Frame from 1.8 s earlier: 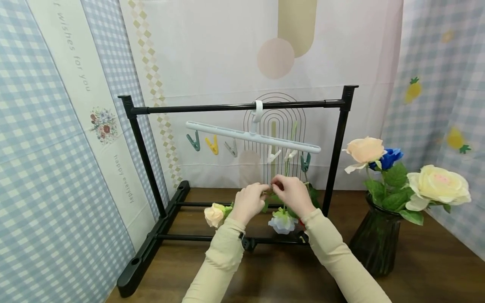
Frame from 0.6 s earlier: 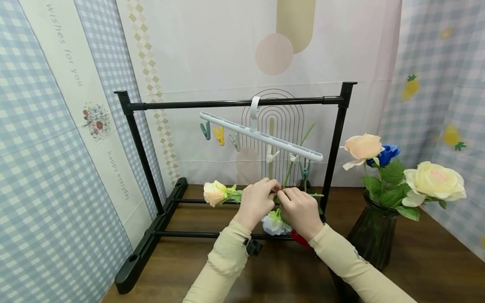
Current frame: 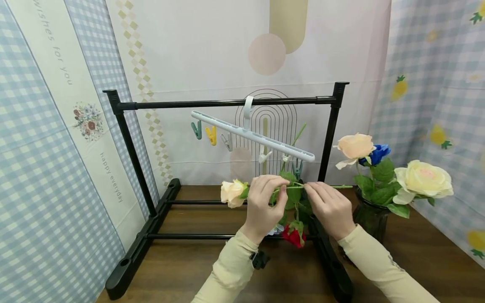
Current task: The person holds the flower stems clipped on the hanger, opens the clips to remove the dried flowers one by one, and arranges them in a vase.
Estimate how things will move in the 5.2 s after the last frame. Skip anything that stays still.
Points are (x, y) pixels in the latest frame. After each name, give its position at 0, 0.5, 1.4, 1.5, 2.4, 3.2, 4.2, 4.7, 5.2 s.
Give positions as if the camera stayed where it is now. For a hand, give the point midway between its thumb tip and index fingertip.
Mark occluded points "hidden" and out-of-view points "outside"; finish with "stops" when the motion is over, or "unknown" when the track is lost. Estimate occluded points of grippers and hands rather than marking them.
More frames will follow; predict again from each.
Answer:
peach rose with leafy stem: (242, 193) (292, 147) (374, 118) (378, 118) (363, 152) (380, 172) stops
pale blue-white rose with leafy stem: (277, 228) (277, 228) (277, 228) (277, 228) (277, 228) (277, 228) (277, 228) (288, 217) (288, 222)
left hand: (290, 184) (315, 201) (356, 214) (357, 213) (364, 218) (361, 225) (277, 164) (284, 171) (286, 175)
right hand: (308, 187) (345, 176) (374, 170) (375, 172) (370, 192) (366, 187) (288, 164) (286, 153) (284, 152)

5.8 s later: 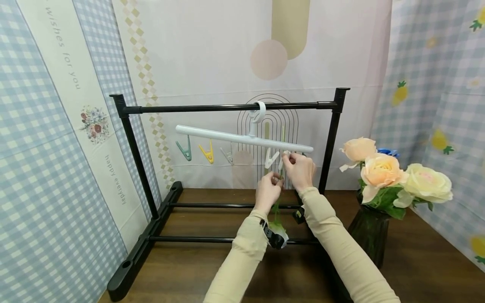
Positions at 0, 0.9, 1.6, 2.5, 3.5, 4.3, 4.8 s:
pale blue-white rose with leafy stem: (277, 226) (204, 203) (201, 192) (212, 187) (218, 170) (249, 133) (295, 106)
left hand: (285, 179) (244, 187) (244, 190) (258, 194) (281, 192) (292, 204) (336, 198)
right hand: (287, 160) (293, 160) (289, 162) (266, 193) (282, 183) (301, 167) (333, 156)

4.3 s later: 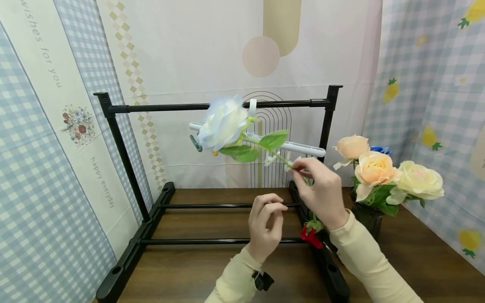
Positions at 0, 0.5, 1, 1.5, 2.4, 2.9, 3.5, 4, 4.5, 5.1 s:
pale blue-white rose with leafy stem: (239, 134) (288, 105) (308, 105) (326, 100) (315, 127) (261, 168) (303, 134) (343, 118) (360, 112) (357, 137)
left hand: (285, 206) (330, 199) (351, 212) (360, 223) (355, 223) unknown
right hand: (295, 169) (327, 157) (343, 157) (354, 157) (357, 171) (325, 185) (340, 178) (362, 177) (367, 174) (363, 189)

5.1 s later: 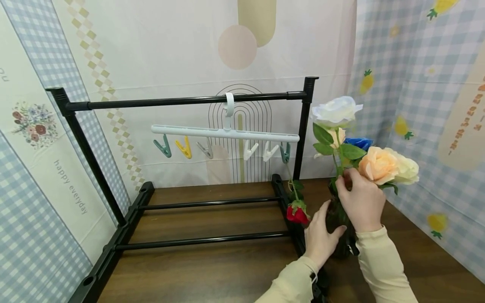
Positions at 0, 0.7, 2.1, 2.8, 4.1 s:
pale blue-white rose with leafy stem: (336, 125) (333, 155) (314, 159) stops
red rose with leafy stem: (298, 208) (298, 208) (298, 208) (286, 228) (208, 203)
left hand: (339, 212) (338, 212) (283, 177) (283, 177) (256, 186)
right hand: (344, 175) (339, 191) (289, 153) (279, 161) (286, 165)

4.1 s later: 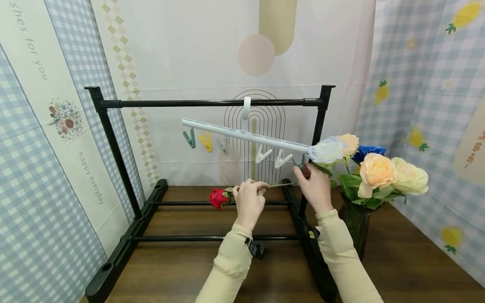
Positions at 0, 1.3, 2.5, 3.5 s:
red rose with leafy stem: (227, 196) (245, 196) (369, 139) hidden
left hand: (268, 187) (289, 199) (327, 213) unknown
right hand: (298, 169) (293, 202) (358, 174) unknown

